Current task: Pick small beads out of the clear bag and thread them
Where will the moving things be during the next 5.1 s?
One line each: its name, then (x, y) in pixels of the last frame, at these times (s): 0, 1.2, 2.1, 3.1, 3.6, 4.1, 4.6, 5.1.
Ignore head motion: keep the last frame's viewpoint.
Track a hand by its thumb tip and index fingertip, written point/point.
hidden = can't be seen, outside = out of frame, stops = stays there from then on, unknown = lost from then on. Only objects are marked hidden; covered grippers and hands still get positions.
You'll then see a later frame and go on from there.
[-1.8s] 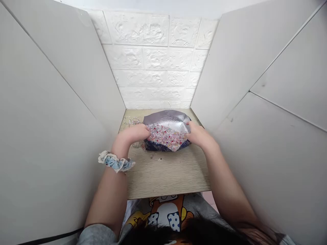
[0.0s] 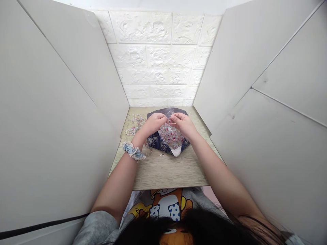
left hand: (167, 120)/(166, 125) (171, 118)/(173, 122) (172, 116)/(174, 119) (173, 116)/(173, 121) (170, 117)/(170, 124) (172, 117)/(170, 120) (169, 114)/(169, 118) (171, 119)/(167, 123)
right hand: (171, 116)/(171, 118) (173, 115)/(173, 116) (172, 115)/(172, 115) (171, 116)/(169, 116) (172, 118)/(168, 122) (176, 115)/(172, 118) (175, 129)/(173, 131) (173, 130)/(173, 132)

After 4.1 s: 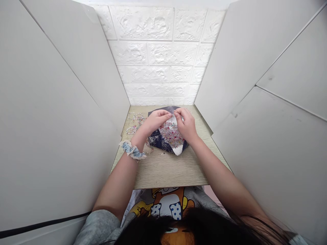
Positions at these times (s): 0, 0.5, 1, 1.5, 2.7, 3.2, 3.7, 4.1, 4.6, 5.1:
right hand: (177, 113)/(173, 116) (176, 128)/(174, 130) (174, 129)/(173, 131) (175, 117)/(174, 119) (173, 116)/(174, 114) (171, 117)/(172, 116) (172, 118)/(172, 119) (173, 116)/(173, 118) (182, 125)/(180, 129) (181, 128)/(179, 131)

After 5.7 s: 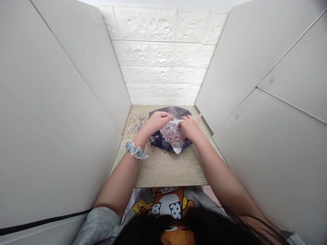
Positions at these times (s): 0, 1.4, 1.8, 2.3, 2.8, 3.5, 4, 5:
right hand: (183, 127)/(179, 130) (179, 112)/(177, 111) (176, 114)/(177, 113) (178, 114)/(177, 112) (177, 115)/(176, 112) (176, 115)/(174, 117) (176, 114)/(175, 119) (177, 127)/(176, 129)

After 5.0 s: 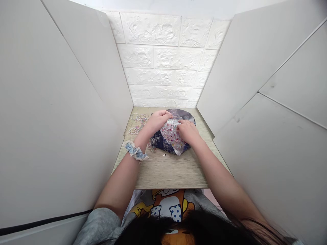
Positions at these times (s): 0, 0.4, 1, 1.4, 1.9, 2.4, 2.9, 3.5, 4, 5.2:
left hand: (173, 116)/(172, 120) (177, 120)/(175, 124) (176, 119)/(175, 124) (176, 119)/(173, 125) (175, 121)/(173, 126) (177, 119)/(174, 125) (179, 120)/(174, 126) (180, 120)/(179, 124) (177, 117)/(175, 121) (179, 120)/(178, 124)
right hand: (179, 129)/(177, 131) (178, 116)/(177, 117) (176, 118)/(176, 118) (175, 120)/(176, 118) (174, 121)/(175, 119) (175, 121)/(177, 120) (178, 121)/(178, 122) (178, 119)/(178, 121) (184, 127)/(181, 130) (178, 118)/(176, 118)

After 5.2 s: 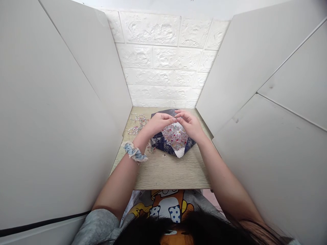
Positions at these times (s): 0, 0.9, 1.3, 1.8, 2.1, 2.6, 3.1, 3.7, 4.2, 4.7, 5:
left hand: (179, 120)/(177, 124) (179, 119)/(175, 125) (178, 119)/(175, 125) (177, 118)/(174, 126) (177, 119)/(173, 126) (176, 118)/(173, 125) (177, 118)/(172, 125) (176, 117)/(170, 125) (176, 117)/(170, 124) (175, 114)/(167, 124) (174, 116)/(170, 123)

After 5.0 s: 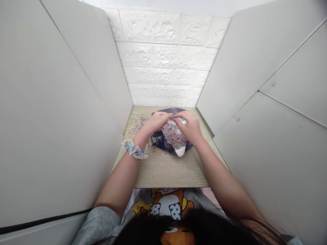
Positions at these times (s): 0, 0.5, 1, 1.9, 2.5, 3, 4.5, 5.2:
left hand: (174, 115)/(170, 121) (176, 118)/(173, 124) (173, 115)/(169, 122) (163, 105)/(167, 116) (178, 116)/(177, 118) (170, 110)/(170, 115) (167, 110)/(166, 113) (169, 116)/(169, 118)
right hand: (174, 119)/(173, 119) (174, 120)/(173, 121) (186, 112)/(185, 118) (182, 114)/(179, 117) (176, 118)/(173, 119) (168, 128)/(164, 128) (164, 129)/(163, 132) (170, 120)/(168, 122)

